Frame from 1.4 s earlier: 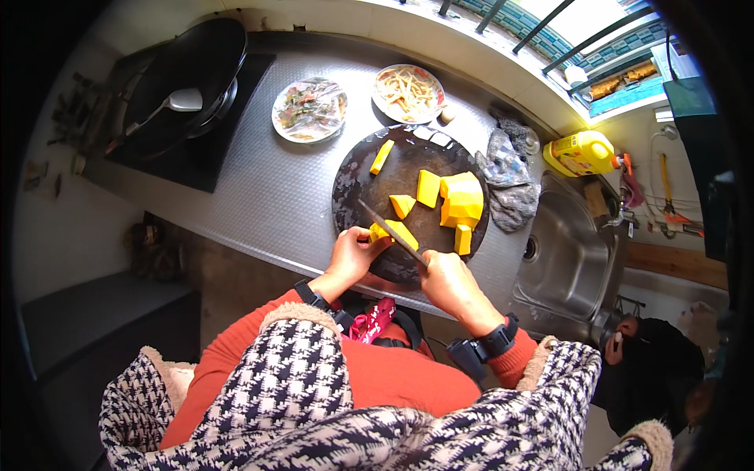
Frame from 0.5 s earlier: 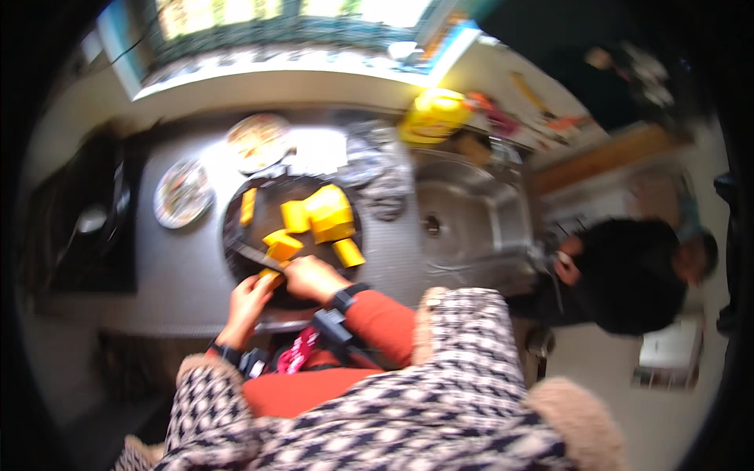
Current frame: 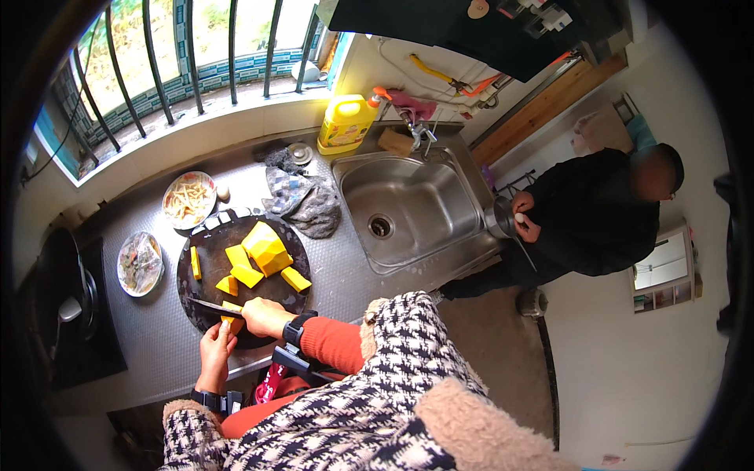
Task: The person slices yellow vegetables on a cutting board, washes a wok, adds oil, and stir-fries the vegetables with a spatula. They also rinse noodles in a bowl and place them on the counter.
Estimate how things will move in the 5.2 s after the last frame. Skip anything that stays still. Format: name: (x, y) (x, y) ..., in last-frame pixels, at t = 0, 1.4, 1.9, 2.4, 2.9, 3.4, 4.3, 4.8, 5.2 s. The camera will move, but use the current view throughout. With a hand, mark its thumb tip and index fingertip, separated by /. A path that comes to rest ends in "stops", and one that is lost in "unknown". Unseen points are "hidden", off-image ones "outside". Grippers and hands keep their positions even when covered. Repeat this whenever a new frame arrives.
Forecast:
steel cleaver: (217, 307) (233, 313) (234, 314) (248, 284) (312, 255) (328, 292) (235, 334) (246, 306) (227, 322)
small pumpkin wedge: (229, 314) (243, 314) (242, 315) (233, 290) hidden hidden hidden hidden hidden
large pumpkin chunk: (267, 248) (267, 248) (267, 248) (267, 248) (273, 244) (276, 262) (185, 339) (226, 331) (222, 331)
cut pumpkin slices: (239, 279) (239, 279) (239, 279) (239, 279) (239, 279) (239, 279) (226, 314) (233, 292) (205, 305)
left hand: (225, 322)/(229, 322) (240, 322)/(239, 326) (242, 324)/(244, 326) (235, 295)/(231, 292) (253, 245)/(265, 222) (254, 274)/(266, 248) (178, 351)/(192, 341) (226, 341)/(219, 342) (221, 338)/(216, 342)
right hand: (255, 323)/(254, 319) (271, 323)/(273, 321) (271, 325)/(273, 324) (276, 302)/(280, 300) (325, 285)/(327, 284) (342, 318)/(345, 318) (261, 352)/(264, 348) (267, 326)/(270, 321) (257, 337)/(260, 334)

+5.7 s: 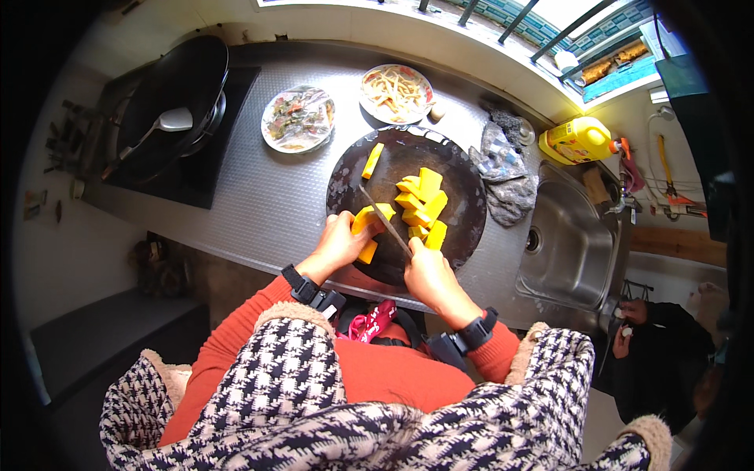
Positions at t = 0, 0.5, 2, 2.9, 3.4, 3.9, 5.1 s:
steel cleaver: (385, 220) (384, 203) (389, 227) (407, 217) (390, 239) (381, 228) (392, 244)
large pumpkin chunk: (370, 220) (371, 221) (372, 227) (376, 233) (376, 235) (378, 246) (378, 246)
left hand: (376, 228)/(353, 224) (375, 226)/(355, 226) (380, 228)/(368, 235) (384, 235)/(369, 224) (378, 241)/(370, 236) (382, 243)/(367, 235) (385, 250)/(374, 244)
right hand: (413, 261)/(414, 253) (405, 237)/(403, 235) (415, 261)/(419, 259) (415, 257)/(419, 262) (424, 275)/(424, 272) (408, 262)/(408, 259) (419, 283)/(419, 280)

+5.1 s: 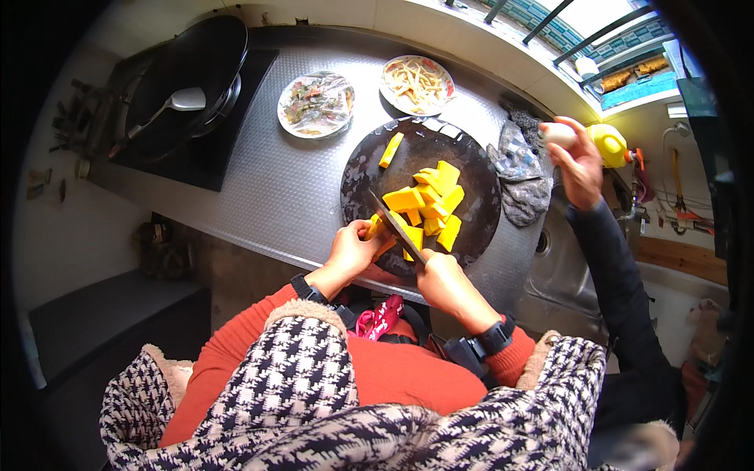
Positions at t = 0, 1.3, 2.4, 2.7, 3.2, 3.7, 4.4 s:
steel cleaver: (396, 227) (394, 233) (387, 203) (393, 219) (395, 233) stops
right hand: (422, 269)/(422, 265) (421, 271)/(421, 268) (407, 248)/(404, 247) (417, 257)/(416, 255) (421, 272)/(422, 268) (426, 277)/(426, 272) (426, 273)/(428, 271)

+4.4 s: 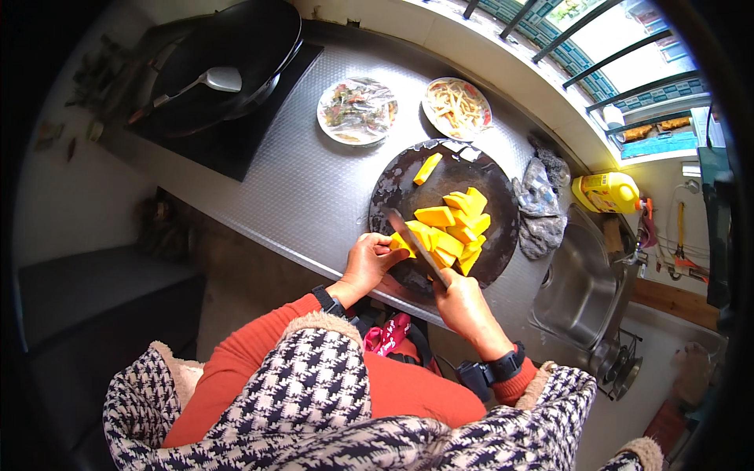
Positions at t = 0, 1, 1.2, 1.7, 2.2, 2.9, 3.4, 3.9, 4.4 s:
steel cleaver: (412, 241) (493, 225) (524, 222) (498, 206) (466, 171) hidden hidden hidden hidden
large pumpkin chunk: (399, 243) (407, 215) (426, 197) (406, 187) (397, 186) hidden hidden hidden hidden
black wok: (224, 67) (224, 67) (224, 67) (224, 67) (224, 67) (205, 73) (211, 72) (244, 145) (270, 270)
left hand: (402, 255)/(393, 243) (416, 216)/(405, 207) (422, 194)/(428, 189) (405, 190)/(403, 176) (380, 206)/(380, 178) (116, 50)/(121, 51) (135, 48)/(138, 48) (131, 49)/(142, 43) (155, 122)/(166, 118)
right hand: (438, 284)/(439, 282) (476, 264)/(472, 270) (497, 255)/(513, 244) (480, 248)/(503, 236) (492, 228)/(508, 217) (265, 69)/(269, 79) (275, 80)/(272, 87) (362, 301)/(353, 298) (389, 417)/(378, 415)

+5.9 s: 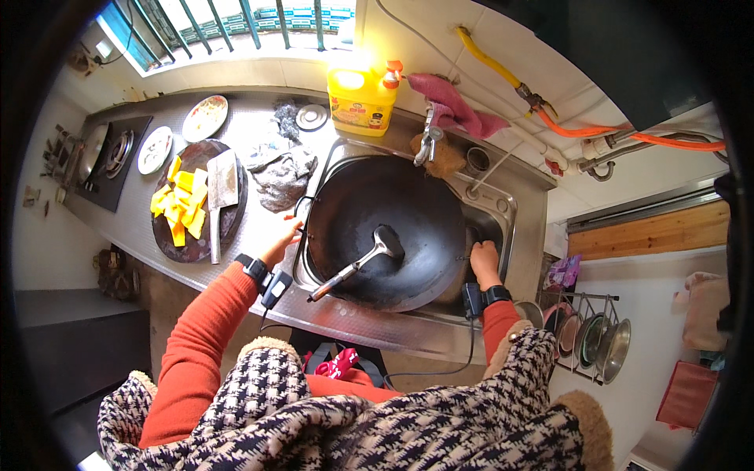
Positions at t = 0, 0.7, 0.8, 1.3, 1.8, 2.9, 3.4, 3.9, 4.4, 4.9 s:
metal spatula: (369, 254) (366, 258) (366, 250) (368, 239) (365, 247) (352, 242) (337, 201) (326, 167) (330, 162) (332, 158)
tan scrubbing sponge: (441, 157) (441, 157) (441, 157) (434, 154) (379, 226) (374, 219) (433, 214) (340, 233) (452, 204) (361, 234)
left hand: (301, 222)/(299, 219) (333, 286)/(326, 279) (336, 276)/(332, 281) (346, 260)/(352, 273) (358, 259)/(352, 276) (311, 261)/(307, 255) (303, 238)/(295, 235) (302, 218)/(297, 216) (309, 216)/(302, 215) (317, 214)/(311, 214)
right hand: (476, 243)/(478, 243) (432, 151)/(439, 133) (443, 158)/(446, 142) (437, 172)/(442, 156) (382, 242)/(376, 219) (391, 233)/(383, 212) (432, 235)/(430, 212) (339, 253)/(338, 229) (434, 220)/(446, 198) (353, 256)/(357, 235)

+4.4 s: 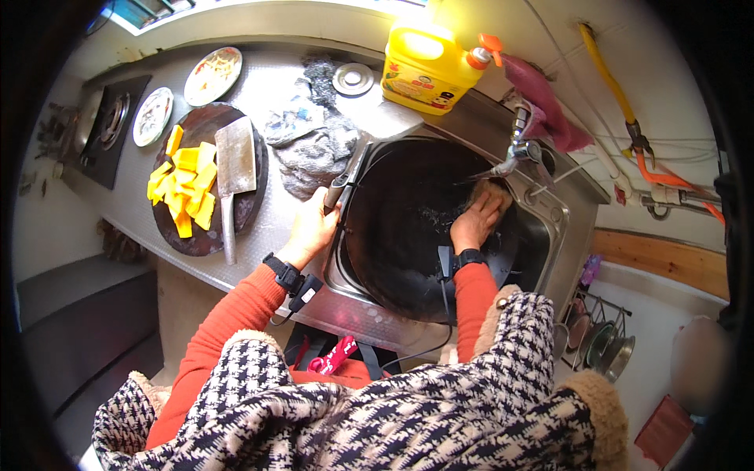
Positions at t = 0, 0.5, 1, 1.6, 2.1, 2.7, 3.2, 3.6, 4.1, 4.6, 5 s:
black wok: (430, 230) (436, 225) (441, 230) (445, 231) (442, 229) (442, 229) (442, 229) (435, 222) (442, 223) (465, 273) (492, 304)
metal spatula: (363, 141) (366, 138) (369, 136) (376, 153) (437, 232) (447, 219) (451, 225) (434, 219) (395, 145) (397, 163) (413, 202)
tan scrubbing sponge: (491, 197) (393, 221) (485, 235) (408, 248) (514, 148) stops
left hand: (339, 206)/(330, 203) (349, 204)/(342, 203) (357, 204)/(349, 205) (357, 212)/(341, 206) (417, 250)/(410, 265) (438, 211)/(432, 206) (424, 243)/(413, 232) (387, 246)/(384, 243) (361, 196)/(354, 196) (360, 227)/(356, 229) (369, 273)/(366, 280)
right hand: (471, 212)/(485, 189) (383, 246)/(387, 221) (482, 255)/(479, 239) (413, 246)/(409, 236) (527, 163)/(524, 155) (572, 180)/(560, 167) (542, 218)/(546, 212) (531, 251)/(529, 258) (539, 248)/(528, 259) (586, 268)/(577, 288) (622, 271)/(611, 289)

